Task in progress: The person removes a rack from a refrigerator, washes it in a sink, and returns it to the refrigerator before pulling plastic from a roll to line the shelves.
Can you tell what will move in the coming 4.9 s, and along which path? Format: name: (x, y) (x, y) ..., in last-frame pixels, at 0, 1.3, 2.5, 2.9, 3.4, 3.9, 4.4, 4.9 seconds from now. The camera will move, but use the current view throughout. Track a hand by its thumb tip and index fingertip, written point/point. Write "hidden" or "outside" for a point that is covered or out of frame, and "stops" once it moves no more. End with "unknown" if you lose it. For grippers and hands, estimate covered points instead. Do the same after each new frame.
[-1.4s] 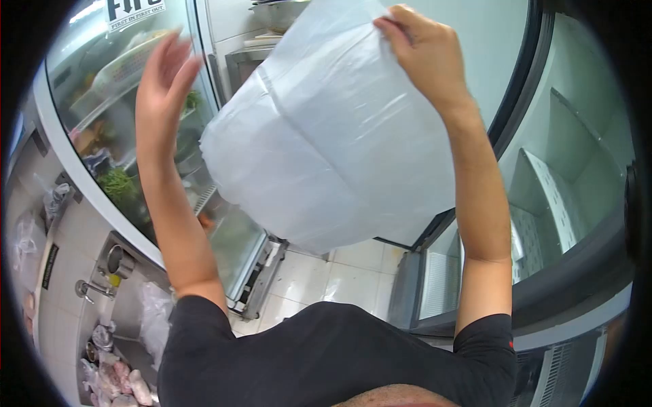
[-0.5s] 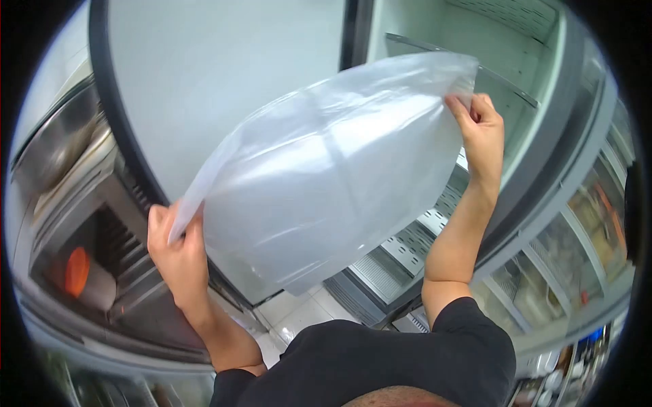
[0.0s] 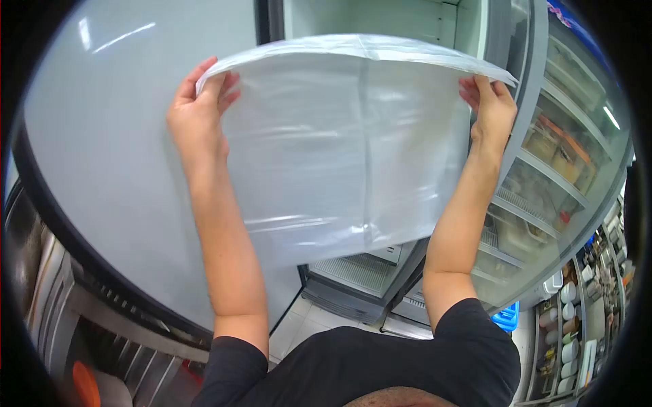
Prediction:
translucent plastic sheet: (351, 148) (394, 42) hidden (380, 43) (385, 42) (383, 45) (388, 47) (362, 39)
left hand: (219, 70)/(217, 61) outside unknown
right hand: (477, 68)/(473, 72) (420, 10)/(437, 3) unknown

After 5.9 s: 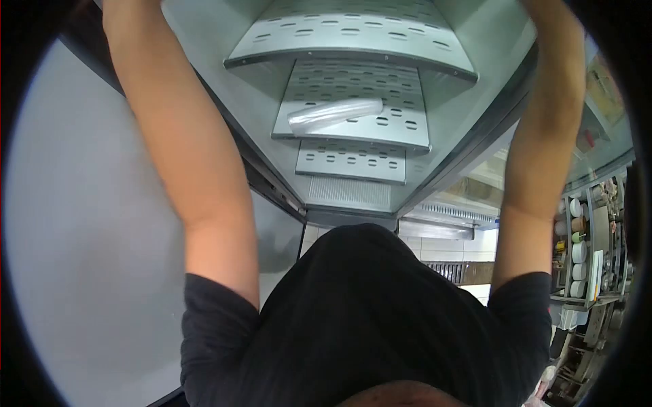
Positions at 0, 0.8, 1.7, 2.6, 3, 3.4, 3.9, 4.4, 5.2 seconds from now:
roll of plastic bags: (335, 114) (307, 146) (336, 298) (367, 294) (377, 296) (361, 284) (346, 266) (381, 307) (371, 318)
translucent plastic sheet: hidden hidden (366, 287) (492, 278) (499, 286) (498, 277) (494, 265) (461, 352) (402, 352)

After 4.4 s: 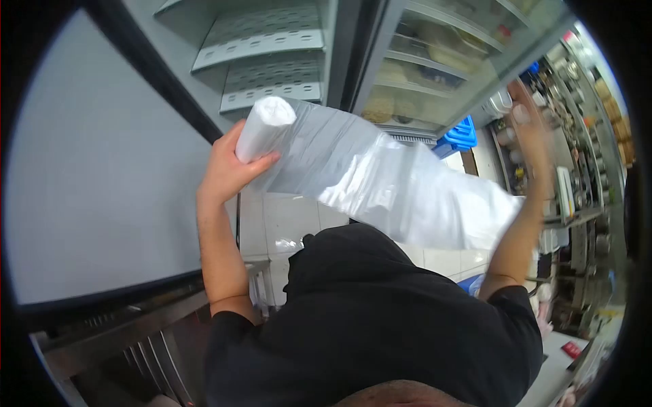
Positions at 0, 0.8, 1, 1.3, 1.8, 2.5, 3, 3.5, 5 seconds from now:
roll of plastic bags: (263, 129) (256, 143) (150, 153) (261, 119) (273, 91) (279, 85) stops
translucent plastic sheet: (392, 188) (309, 193) (336, 169) (366, 158) (395, 156) (333, 136) (285, 124) (255, 187) (293, 99)
left hand: (276, 156)/(265, 126) (264, 160)/(247, 138) (170, 131)/(164, 128) (271, 105)/(265, 109) (292, 84)/(287, 75) (314, 132)/(317, 136) (282, 151)/(287, 150) (192, 149)/(198, 130) (148, 146)/(160, 110)
right hand: (493, 117)/(501, 89) (296, 136)/(299, 138) (371, 137)/(375, 144) (402, 148)/(408, 157) (425, 150)/(426, 156) (328, 167)/(330, 151) (299, 158)/(298, 133) (294, 140)/(286, 135) outside

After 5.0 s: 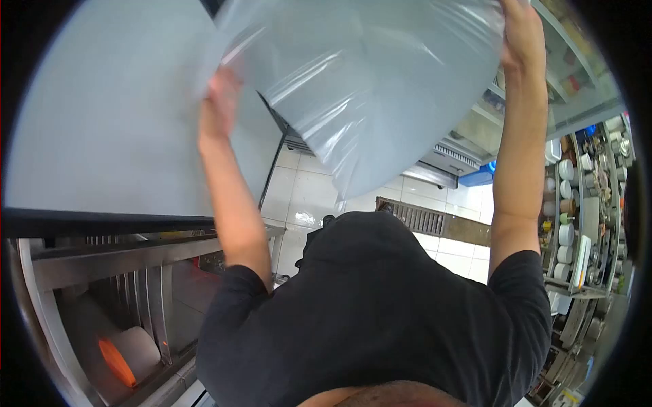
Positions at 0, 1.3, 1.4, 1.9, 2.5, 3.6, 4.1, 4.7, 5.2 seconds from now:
translucent plastic sheet: (367, 81) (492, 65) (470, 56) (304, 93) (251, 161) (354, 220) (415, 258) (419, 256) (411, 256)
left hand: (206, 85)/(225, 54) (417, 27)/(416, 26) (366, 54)/(373, 51) (150, 114)/(174, 91) (152, 172)/(163, 158) (362, 291)/(366, 291) (415, 309)/(422, 311) (429, 309)/(430, 309) (414, 313)/(405, 313)

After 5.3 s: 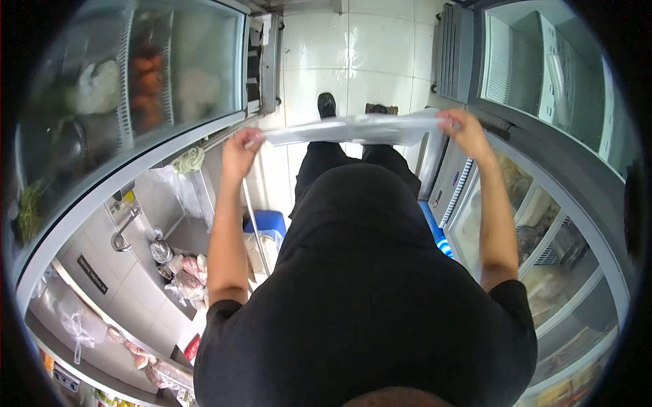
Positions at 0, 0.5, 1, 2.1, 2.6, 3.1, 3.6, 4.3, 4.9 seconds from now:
translucent plastic sheet: (354, 129) outside (309, 142) hidden hidden hidden hidden hidden hidden
left hand: (263, 140)/(260, 134) (114, 38)/(110, 31) (273, 156)/(271, 151) unknown

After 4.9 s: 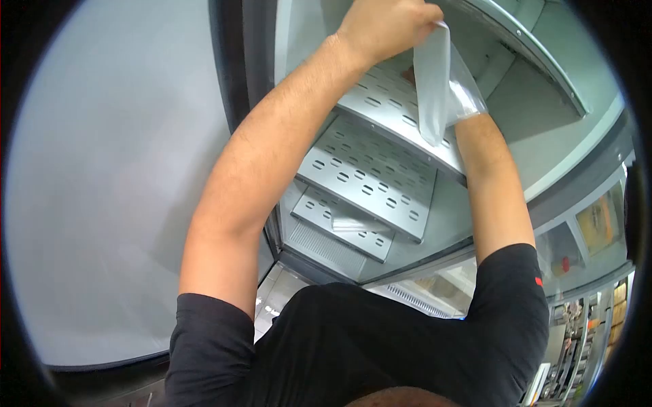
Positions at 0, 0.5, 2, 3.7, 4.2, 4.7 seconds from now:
translucent plastic sheet: (440, 81) (466, 81) (411, 91) (456, 148) (431, 121) (410, 117)
left hand: (437, 22)/(430, 19) (420, 9)/(405, 8) (341, 95)/(340, 92) (448, 138)/(458, 124) (430, 140)/(442, 117) (328, 94)/(342, 89)
right hand: (415, 82)/(414, 73) (460, 106)/(458, 91) (451, 75)/(455, 78) (469, 117)/(482, 105) (486, 177)/(481, 153) (482, 189)/(477, 166)

